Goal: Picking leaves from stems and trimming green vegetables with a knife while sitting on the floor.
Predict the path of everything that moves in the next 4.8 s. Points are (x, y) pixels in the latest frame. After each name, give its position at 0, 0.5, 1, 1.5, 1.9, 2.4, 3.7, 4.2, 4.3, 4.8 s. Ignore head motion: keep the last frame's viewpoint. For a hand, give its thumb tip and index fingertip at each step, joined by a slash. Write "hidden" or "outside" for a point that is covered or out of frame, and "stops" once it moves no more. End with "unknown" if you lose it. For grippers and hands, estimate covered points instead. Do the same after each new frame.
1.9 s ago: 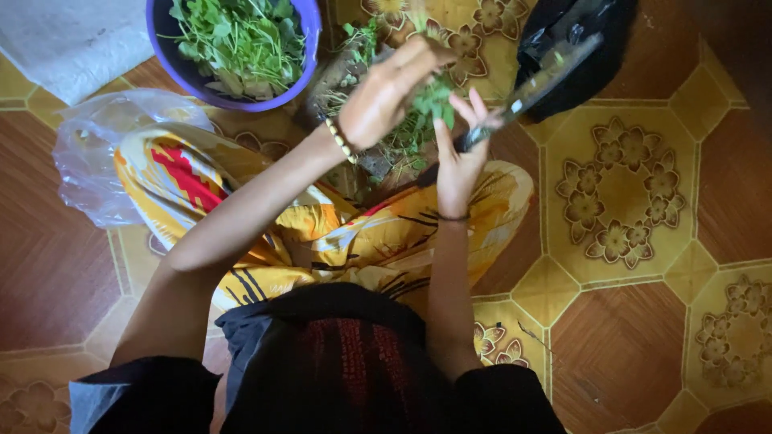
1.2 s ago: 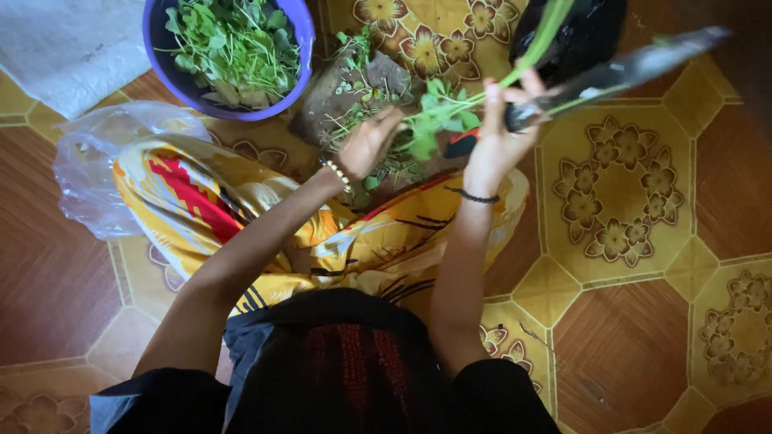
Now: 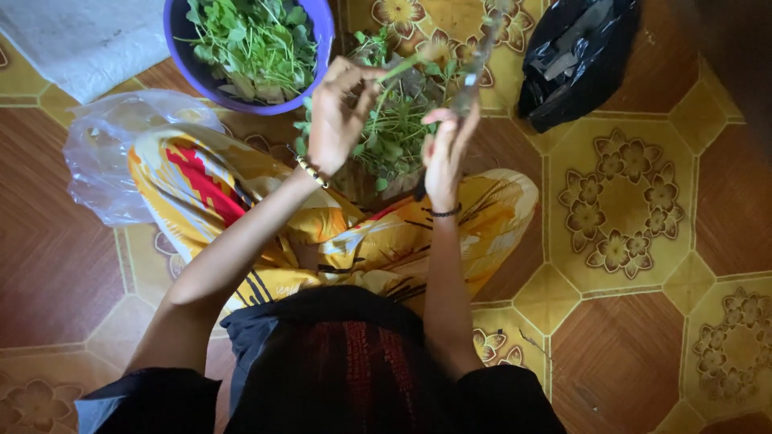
large knife with red and black handle: (468, 92) (415, 94) (477, 112) (460, 106) (472, 118) (445, 100) (328, 123) (342, 56) (351, 26) (303, 50)
thick-stemmed leafy sprig: (368, 87) (369, 116) (363, 107) (388, 148) (321, 61) (381, 118) (292, 133) (259, 115) (243, 99) (252, 115)
left hand: (375, 88)/(385, 71) (384, 116)/(394, 104) (366, 110)/(377, 100) (396, 127)/(396, 124) (250, 6)/outside (384, 123)/(381, 107) (320, 140)/(320, 139) (263, 122)/(261, 110) (241, 122)/(237, 110) (257, 114)/(254, 110)
right hand: (452, 118)/(476, 86) (422, 119)/(410, 105) (407, 123)/(431, 98) (404, 123)/(423, 93) (423, 136)/(443, 113) (393, 115)/(397, 107) (325, 130)/(331, 89) (291, 71)/(297, 40) (291, 34)/(299, 4) (261, 71)/(257, 35)

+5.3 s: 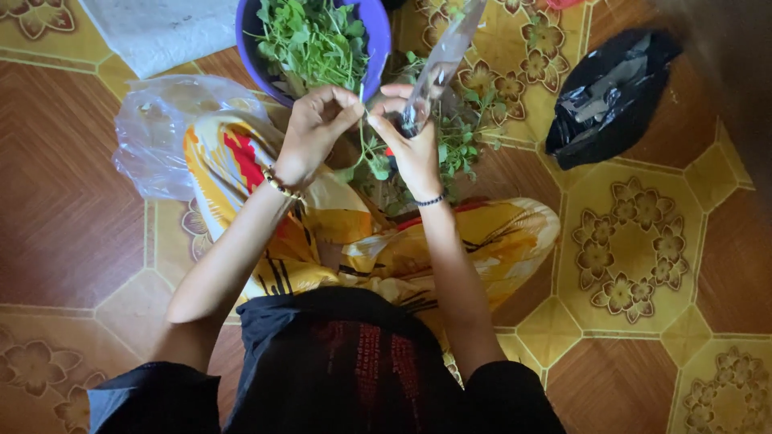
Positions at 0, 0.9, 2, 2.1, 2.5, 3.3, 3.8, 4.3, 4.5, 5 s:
large knife with red and black handle: (422, 101) (491, 122) (408, 123) (406, 123) (415, 113) (414, 28) (393, 72) (408, 90) (417, 98) (574, 185)
thick-stemmed leafy sprig: (364, 135) (409, 149) (404, 141) (403, 141) (376, 127) (268, 114) (341, 119) (374, 132) (363, 131) hidden
left hand: (359, 111)/(359, 110) (412, 140)/(426, 118) (404, 124)/(403, 119) (403, 124)/(401, 120) (370, 126)/(375, 119) (266, 105)/(265, 102) (336, 110)/(335, 104) (365, 123)/(367, 119) (357, 108)/(365, 107) (399, 87)/(375, 48)
right hand: (373, 121)/(380, 101) (447, 134)/(462, 111) (413, 154)/(429, 114) (411, 153)/(426, 113) (393, 129)/(437, 91) (365, 29)/(376, 23) (342, 104)/(349, 87) (374, 120)/(393, 96) (378, 137)/(395, 113) (508, 179)/(538, 163)

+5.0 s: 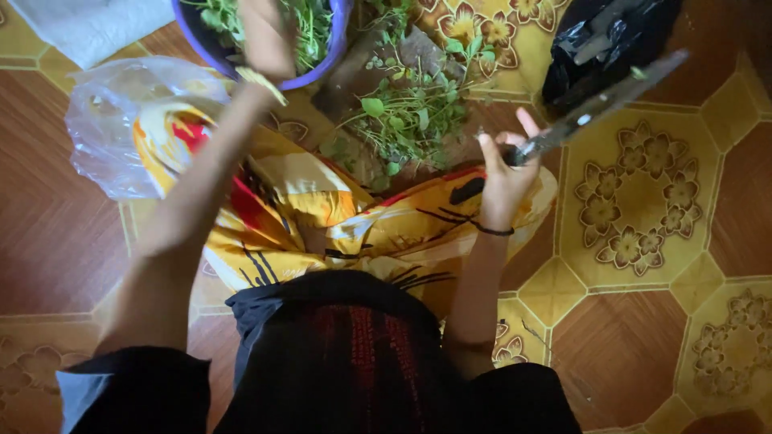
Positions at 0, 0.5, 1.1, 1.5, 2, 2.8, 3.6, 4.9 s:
large knife with red and black handle: (557, 133) (565, 154) (543, 122) (516, 121) (477, 97) (494, 132) (431, 81) (480, 105)
long leafy green sprig: hidden hidden (431, 111) (473, 63) (435, 95) (457, 98) (419, 112) (408, 125)
left hand: (356, 41)/outside (378, 103)/(371, 98) (412, 89)/(422, 84) (431, 56)/(440, 48) (424, 92)/(438, 67) (451, 102)/(451, 82) (417, 101)/(407, 60) (412, 124)/(414, 121)
right hand: (485, 133)/(517, 112) (505, 149)/(529, 126) (484, 138)/(497, 112) (511, 142)/(490, 105) (439, 127)/(505, 77) (434, 125)/(462, 111) (448, 116)/(440, 84) (412, 116)/(448, 77)

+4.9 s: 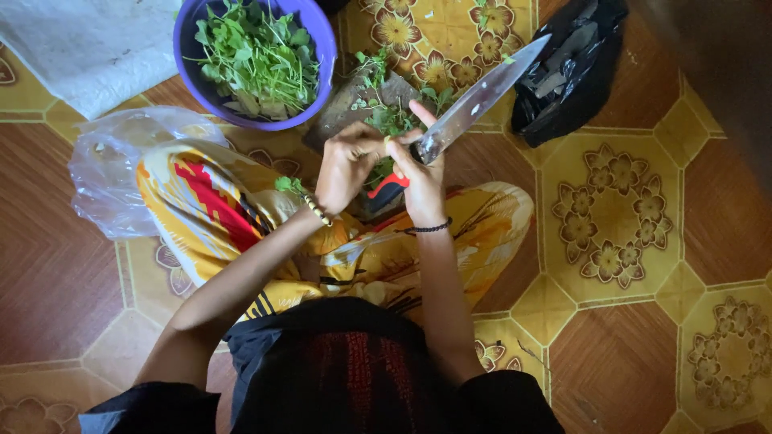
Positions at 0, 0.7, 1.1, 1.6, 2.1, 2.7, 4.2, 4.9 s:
large knife with red and black handle: (449, 129) (439, 109) (436, 104) (344, 119) (356, 115) (351, 98) (326, 68) (441, 112)
long leafy green sprig: (386, 149) (347, 91) (380, 124) (341, 122) (327, 119) (306, 143) (282, 122) (279, 97)
left hand: (390, 149)/(391, 146) (351, 98)/(344, 74) (370, 139)/(370, 129) (339, 128)/(338, 121) (318, 130)/(318, 123) (299, 144)/(298, 138) (284, 104)/(284, 102) (256, 60)/(253, 60)
right hand: (388, 141)/(418, 106) (417, 130)/(449, 93) (385, 122)/(390, 131) (345, 150)/(368, 97) (332, 139)/(381, 83) (309, 133)/(315, 125) (288, 98)/(298, 96) (401, 128)/(412, 108)

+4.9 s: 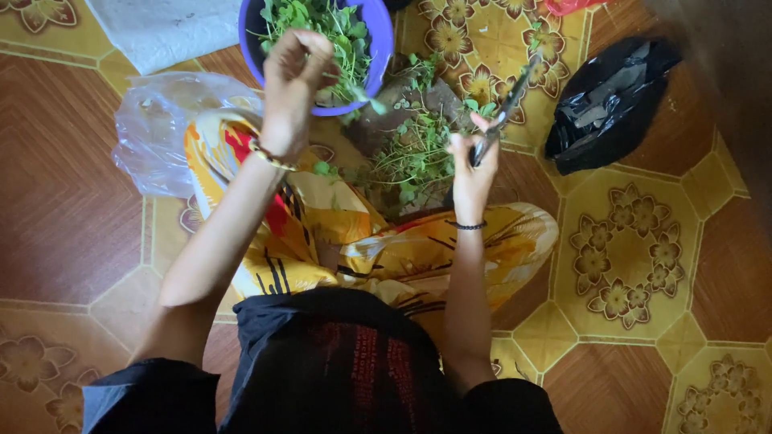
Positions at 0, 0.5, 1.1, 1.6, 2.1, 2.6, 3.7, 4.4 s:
large knife with red and black handle: (495, 128) (453, 98) (449, 128) (380, 118) (341, 92) (459, 96) (525, 142) (461, 123)
long leafy green sprig: (347, 87) (402, 101) (392, 93) (350, 98) hidden hidden hidden hidden
small leafy green sprig: hidden hidden hidden hidden hidden hidden (467, 78) (439, 114)
left hand: (333, 48)/(330, 47) (404, 111)/(400, 106) (368, 87)/(359, 83) (350, 97)/(341, 92) (296, 52)/(294, 36) (373, 82)/(386, 61) (454, 105)/(462, 87) (424, 133)/(427, 120)
right hand: (452, 136)/(467, 119) (402, 125)/(412, 122) (460, 145)/(416, 124) (397, 123)/(365, 150) (345, 80)/(333, 82) (482, 89)/(443, 94) (497, 171)/(500, 138) (471, 146)/(424, 169)

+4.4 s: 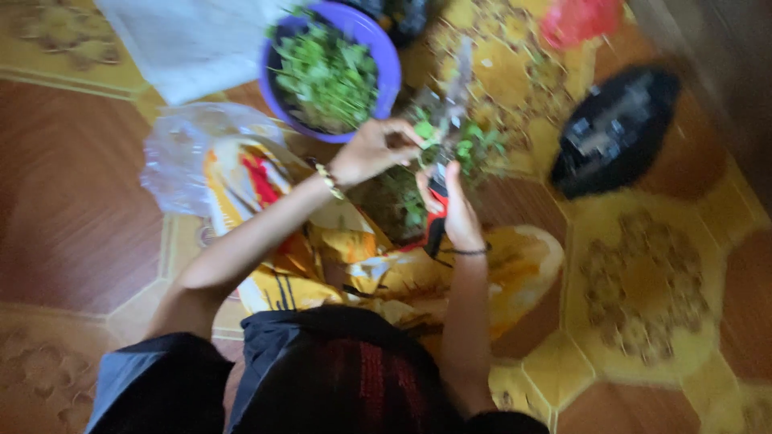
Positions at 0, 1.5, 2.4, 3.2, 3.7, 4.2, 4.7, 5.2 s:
large knife with red and black handle: (448, 142) (365, 108) (494, 173) (452, 162) (507, 192) (554, 207) (531, 187) (525, 152)
small leafy green sprig: (429, 135) (375, 134) hidden hidden hidden hidden hidden hidden
long green stem with leafy tip: hidden hidden hidden hidden hidden hidden (457, 142) (442, 129)
left hand: (416, 152)/(419, 141) (360, 150)/(360, 149) (395, 199)/(390, 203) (451, 161)/(447, 158) (421, 125)/(427, 121) (438, 182)/(448, 169) (463, 162)/(460, 155) (436, 173)/(458, 163)
right hand: (457, 163)/(415, 186) (378, 144)/(380, 141) (464, 180)/(458, 178) (434, 191)/(436, 183) (474, 210)/(486, 194) (506, 217)/(530, 196) (475, 195)/(510, 171) (475, 183)/(497, 166)

